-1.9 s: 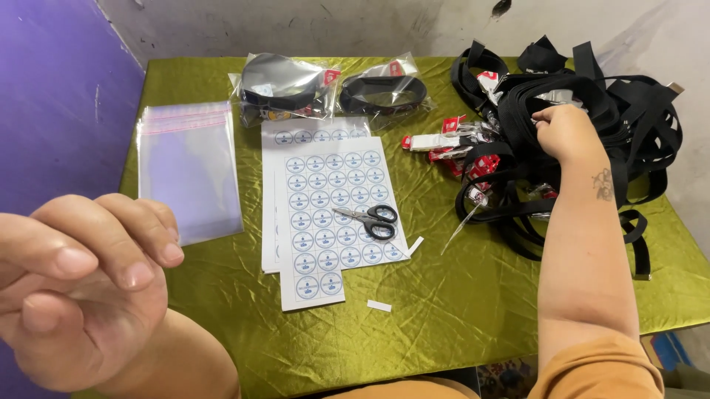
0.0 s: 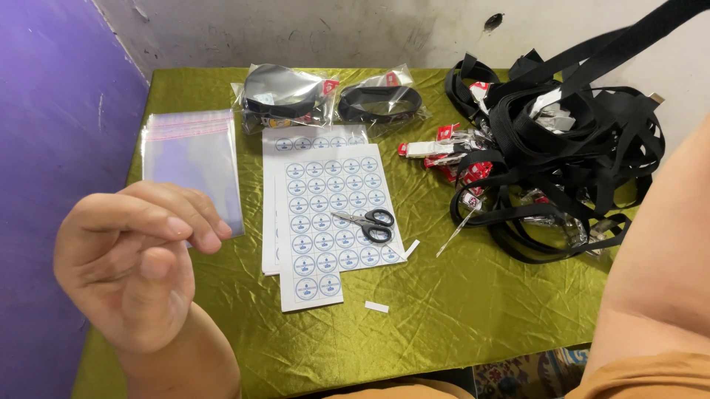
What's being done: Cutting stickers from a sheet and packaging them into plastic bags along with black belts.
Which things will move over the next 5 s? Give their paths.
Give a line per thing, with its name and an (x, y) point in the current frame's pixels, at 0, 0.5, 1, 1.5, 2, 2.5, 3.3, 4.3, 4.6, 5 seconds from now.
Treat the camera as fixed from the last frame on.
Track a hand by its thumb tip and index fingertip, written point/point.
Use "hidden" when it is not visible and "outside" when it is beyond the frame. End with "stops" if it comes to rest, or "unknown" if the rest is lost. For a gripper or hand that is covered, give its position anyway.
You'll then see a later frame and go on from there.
black belt with yellow buckle and red tag: hidden hidden (506, 46) (452, 87) (397, 65) (452, 134) (464, 155) (377, 138) (363, 157) (373, 166)
left hand: (160, 252)/(174, 228) (355, 210)/(345, 155) (376, 213)/(370, 170) (342, 201)/(313, 169) (317, 179)/(332, 155) (326, 199)/(311, 170) (323, 212)/(318, 190) (316, 176)/(327, 190) (322, 167)/(344, 183) (299, 188)/(319, 197)

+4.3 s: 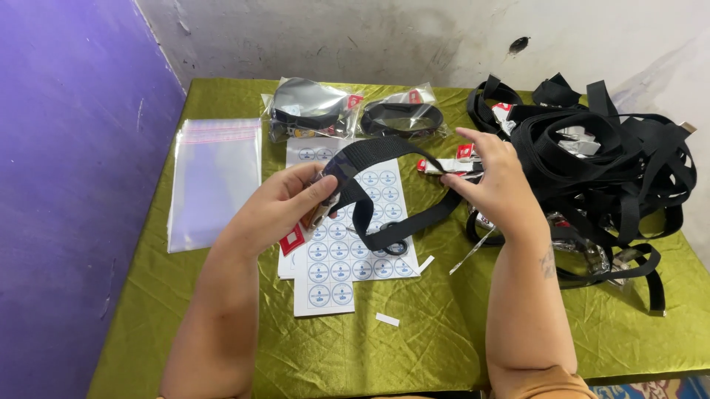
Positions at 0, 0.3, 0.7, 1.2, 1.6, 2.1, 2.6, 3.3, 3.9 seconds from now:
black belt with yellow buckle and red tag: (394, 150) (381, 166) (390, 176) (426, 173) (438, 188) (431, 183) (391, 184) (336, 189) (403, 192)
left hand: (332, 182)/(342, 196) (339, 174)/(359, 191) (316, 193)/(334, 203) (332, 204)/(337, 215) (379, 237)/(388, 233) (406, 239)/(412, 187) (387, 208)/(390, 190) (320, 156)/(320, 165) (197, 185)/(174, 183)
right hand: (447, 182)/(459, 133) (370, 226)/(402, 134) (427, 174)/(411, 152) (507, 147)/(484, 128) (489, 135)/(480, 127) (464, 143)/(453, 141) (388, 176)/(391, 162) (334, 224)/(331, 184) (419, 210)/(420, 191)

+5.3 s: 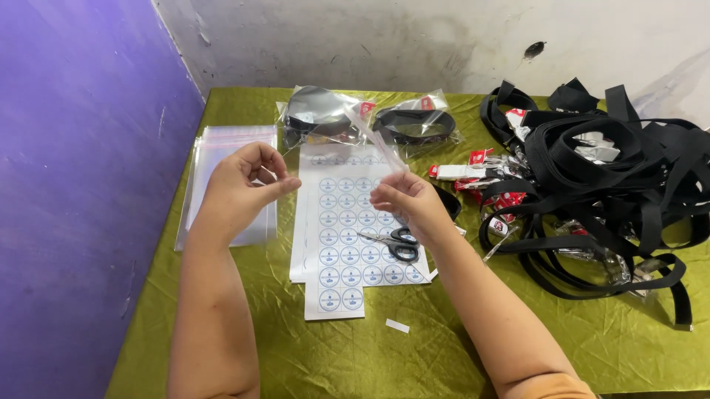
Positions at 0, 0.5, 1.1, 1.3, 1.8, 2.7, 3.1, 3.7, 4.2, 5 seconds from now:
clear plastic bag: (377, 166) (396, 168) (374, 186) (380, 201) (376, 197) (378, 215) (364, 181) (354, 165) (359, 167) (380, 200)
clear plastic bag: (261, 194) (236, 182) (228, 190) stops
left hand: (294, 184)/(285, 171) (210, 171)/(191, 166) (322, 161)/(311, 139) (357, 179)/(355, 141) (360, 180)/(353, 177) (355, 217)/(364, 212) (335, 186)/(338, 176) (374, 196)/(362, 193) (374, 192)/(366, 197) (370, 189)/(367, 196)
right hand: (379, 190)/(385, 180) (392, 181)/(395, 175) (393, 193)/(381, 189) (401, 210)/(388, 205) (406, 181)/(404, 170) (393, 190)/(392, 183) (378, 202)/(387, 191) (393, 183)/(364, 180) (390, 194)/(366, 180) (410, 185)/(395, 171)

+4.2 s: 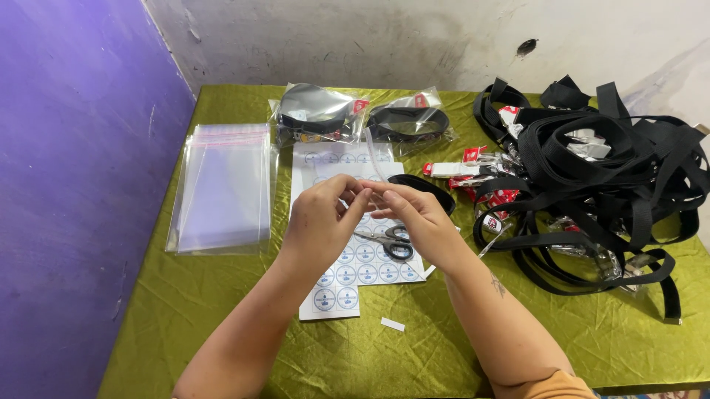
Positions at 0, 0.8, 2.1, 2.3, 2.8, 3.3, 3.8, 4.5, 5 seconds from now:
black belt with yellow buckle and red tag: (426, 191) (426, 191) hidden hidden (419, 199) (414, 199) (441, 147) (400, 192) (388, 185)
clear plastic bag: (355, 166) (376, 199) (376, 200) (373, 199) (323, 153) (322, 161) (329, 152) (325, 159) (321, 146)
left hand: (370, 191)/(362, 196) (366, 188)/(363, 195) (368, 213)/(376, 212) (362, 209)/(369, 199) (306, 187)/(308, 156) (323, 199)/(333, 170) (322, 192)/(328, 162) (345, 205)/(358, 163) (348, 205)/(367, 166)
right hand: (386, 193)/(362, 179) (407, 183)/(391, 170) (387, 211)/(378, 181) (384, 210)/(380, 173) (427, 220)/(441, 169) (423, 224)/(436, 199) (453, 180)/(445, 159) (415, 210)/(413, 185) (403, 205)/(400, 178)

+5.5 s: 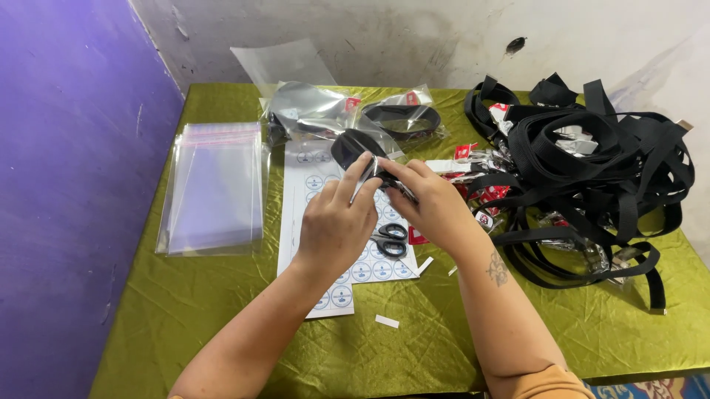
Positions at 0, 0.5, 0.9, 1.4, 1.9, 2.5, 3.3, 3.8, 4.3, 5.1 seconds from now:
black belt with yellow buckle and red tag: (366, 158) (355, 175) (356, 175) (353, 180) (347, 178) (346, 156) (344, 163) (346, 185) (319, 156) (327, 161)
clear plastic bag: (308, 109) (289, 114) (296, 129) (314, 142) (313, 148) (315, 132) (323, 152) (312, 164) (296, 128) (303, 135)
left hand: (368, 201)/(376, 180) (255, 148)/(273, 132) (315, 163)/(319, 151) (344, 170)/(330, 173) (337, 175)/(333, 169) (333, 165)/(330, 159) (362, 193)/(322, 180) (341, 184)/(336, 180) (378, 199)/(358, 173) (328, 166)/(326, 159)
right hand: (391, 193)/(380, 161) (386, 201)/(369, 179) (382, 204)/(381, 156) (378, 211)/(394, 165) (360, 216)/(379, 169) (376, 186)/(393, 146) (360, 189)/(374, 161) (350, 205)/(354, 183) (363, 195)/(373, 179) (353, 200)/(366, 171)

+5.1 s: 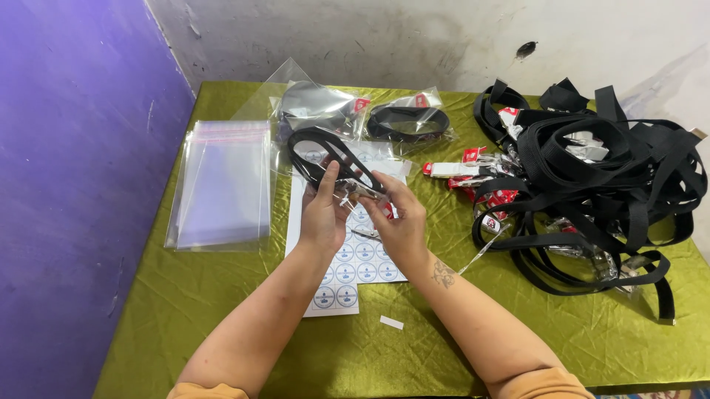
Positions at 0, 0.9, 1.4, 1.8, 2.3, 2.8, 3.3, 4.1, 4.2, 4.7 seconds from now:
black belt with yellow buckle and red tag: (335, 162) (330, 166) (329, 169) (330, 168) (322, 160) (349, 185) (365, 185) (339, 179) (339, 175) (359, 180)
clear plastic bag: (313, 135) (342, 165) (344, 170) (343, 170) (342, 166) (357, 188) (365, 188) (350, 184) (350, 177) (373, 187)
left hand: (336, 166)/(334, 160) (313, 161)/(319, 168) (318, 167)/(315, 177) (328, 167)/(314, 178) (312, 162)/(312, 170) (327, 166)/(340, 172) (336, 167)/(349, 169) (326, 166)/(314, 168) (327, 166)/(312, 165) (359, 211)/(364, 186)
right hand: (360, 201)/(375, 173) (355, 211)/(372, 169) (367, 192)/(365, 186) (367, 197)/(368, 182) (404, 192)/(413, 181) (387, 193)/(375, 180) (394, 182)/(386, 171) (391, 181)/(381, 171) (403, 171)/(392, 166) (418, 189)/(427, 154)

